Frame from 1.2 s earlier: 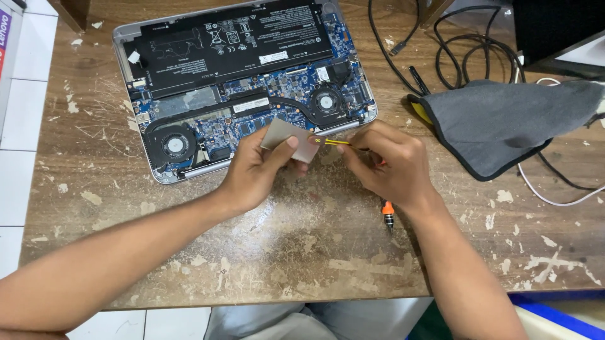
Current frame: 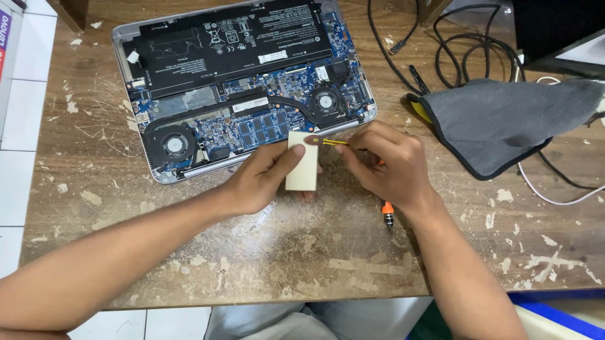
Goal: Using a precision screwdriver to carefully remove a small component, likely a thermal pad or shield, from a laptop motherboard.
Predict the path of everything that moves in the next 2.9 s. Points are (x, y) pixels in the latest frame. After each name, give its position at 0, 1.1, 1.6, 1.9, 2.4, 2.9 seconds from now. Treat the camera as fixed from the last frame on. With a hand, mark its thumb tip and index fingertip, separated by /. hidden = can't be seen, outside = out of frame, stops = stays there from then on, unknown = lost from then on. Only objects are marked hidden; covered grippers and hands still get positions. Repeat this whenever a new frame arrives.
rectangular silver metal shield: (302, 161) (293, 142) (301, 155) (303, 163) (297, 144) (303, 153)
small yellow-handled brush: (334, 143) (327, 161) (330, 157) (332, 147) (322, 168) (329, 146)
left hand: (302, 149)/(318, 178) (287, 134)/(307, 156) (300, 139)/(319, 167) (306, 151)/(320, 174) (301, 141)/(317, 152) (308, 151)/(319, 165)
right hand: (338, 144)/(347, 150) (329, 162)/(343, 166) (332, 160)/(344, 164) (336, 151)/(347, 156) (328, 168)/(336, 172) (335, 150)/(344, 154)

